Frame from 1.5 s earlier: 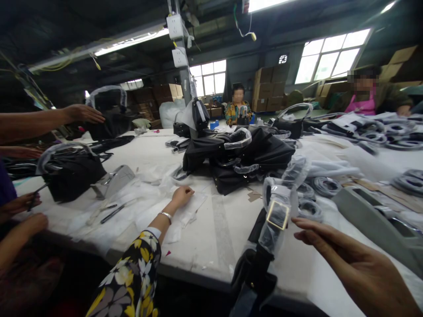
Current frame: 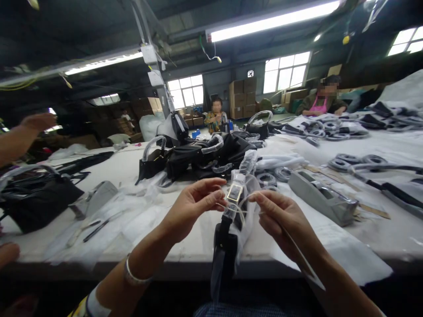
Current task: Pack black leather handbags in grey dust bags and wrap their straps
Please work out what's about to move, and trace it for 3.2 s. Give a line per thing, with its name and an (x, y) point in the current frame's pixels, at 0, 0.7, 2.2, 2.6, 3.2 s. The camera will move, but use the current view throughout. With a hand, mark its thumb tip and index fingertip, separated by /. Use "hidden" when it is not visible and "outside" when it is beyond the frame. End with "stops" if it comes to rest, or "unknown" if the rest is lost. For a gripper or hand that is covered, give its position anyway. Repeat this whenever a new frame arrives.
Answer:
black handbag with white protective wrapping: (230, 229) (230, 230) (221, 214) (224, 212) (221, 235)
brown hang tag with white string: (238, 213) (237, 219) (209, 223) (208, 220) (209, 220)
left hand: (221, 192)/(222, 183) (231, 211)/(229, 220) (217, 223)/(222, 205) (215, 218)/(218, 205) (217, 217)/(216, 204)
right hand: (256, 195)/(249, 202) (239, 213)/(233, 212) unknown

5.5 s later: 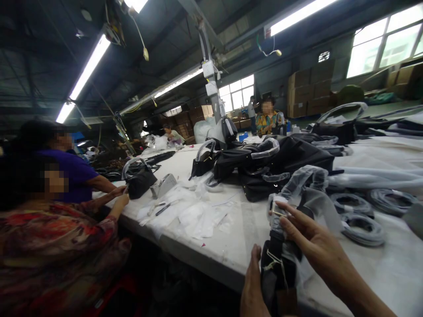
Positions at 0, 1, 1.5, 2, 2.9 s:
black handbag with white protective wrapping: (288, 255) (286, 234) outside outside outside
black handbag with wrapped buckle handle: (229, 164) (229, 164) (229, 164) (229, 164) (231, 153)
right hand: (282, 219)/(277, 204) (310, 268)/(292, 241) unknown

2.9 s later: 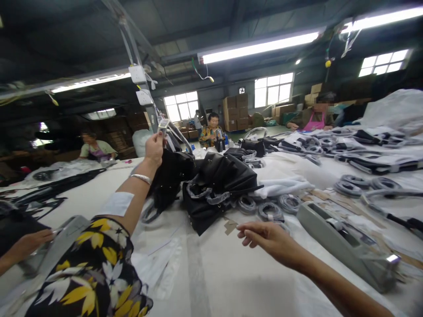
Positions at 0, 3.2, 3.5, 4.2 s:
black handbag with wrapped buckle handle: (169, 179) (229, 302) (229, 302) (232, 305)
clear plastic strap sleeve: hidden (153, 254) (154, 296) outside
left hand: (164, 126)/(168, 136) (152, 241)/(151, 239) (151, 295)/(161, 292) outside

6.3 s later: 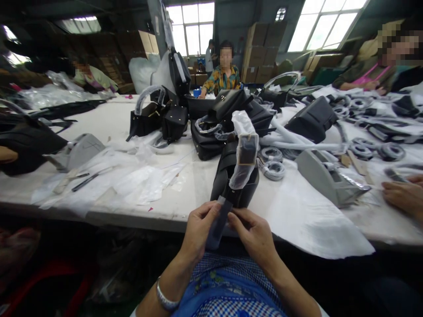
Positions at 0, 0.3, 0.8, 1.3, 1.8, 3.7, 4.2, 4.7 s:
clear plastic strap sleeve: (217, 225) (219, 218) (220, 215) (221, 210) (223, 209) hidden hidden hidden
piece of clear tape: hidden hidden hidden hidden hidden hidden (367, 181) (325, 207)
left hand: (220, 204)/(225, 206) (222, 195)/(228, 200) (224, 208)/(224, 205) (221, 210)/(224, 203) (219, 215)/(227, 201) unknown
right hand: (230, 215)/(225, 213) (228, 207)/(224, 206) (225, 200)/(227, 210) (225, 197)/(226, 211) (225, 194)/(227, 213) (351, 172)/(352, 176) (380, 177)/(373, 184) (338, 205)/(333, 209)

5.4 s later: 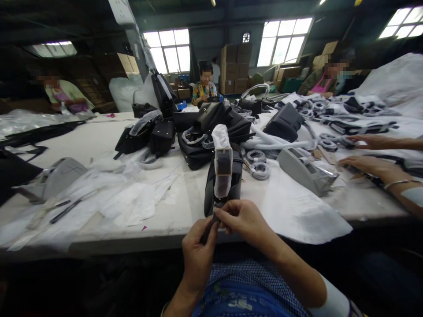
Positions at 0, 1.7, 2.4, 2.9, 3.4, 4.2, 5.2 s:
black handbag with wrapped buckle handle: (223, 187) (218, 183) (221, 190) (220, 205) (224, 172) (215, 181) (226, 185)
clear plastic strap sleeve: (214, 222) (213, 225) (207, 230) (212, 227) (284, 180) hidden hidden
left hand: (218, 226)/(219, 217) (213, 238)/(217, 242) (210, 235)/(213, 242) (215, 236)/(215, 231) (176, 206)/(164, 188) (193, 221)/(198, 218) (177, 184)/(173, 183)
right hand: (214, 209)/(219, 222) (200, 226)/(200, 229) (211, 233)/(203, 230) (224, 115)/(207, 128) (211, 60)/(217, 80) (214, 217)/(210, 212) (211, 224)/(206, 217)

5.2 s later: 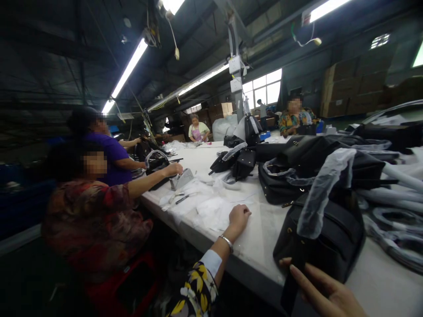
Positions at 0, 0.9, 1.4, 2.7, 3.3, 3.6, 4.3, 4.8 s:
black handbag with wrapped buckle handle: (321, 238) (319, 237) (321, 237) (312, 235) (313, 234) (314, 235) (316, 228) (312, 228)
clear plastic strap sleeve: (252, 216) (247, 208) (269, 259) (254, 312) (255, 310) (258, 304) (287, 266) (283, 263)
left hand: (252, 211)/(249, 208) (251, 209)/(249, 209) (265, 258)/(277, 265) (266, 286)/(266, 287) (266, 286)/(266, 289) (272, 272)/(277, 281) (294, 235)/(295, 237) (286, 255)/(287, 256)
right hand: (291, 273)/(284, 263) (286, 265)/(277, 259) (284, 264)/(276, 264) (289, 257)/(282, 267) (288, 260)/(280, 263) (284, 262)/(287, 288) (291, 246)/(295, 269) (292, 244)/(296, 270)

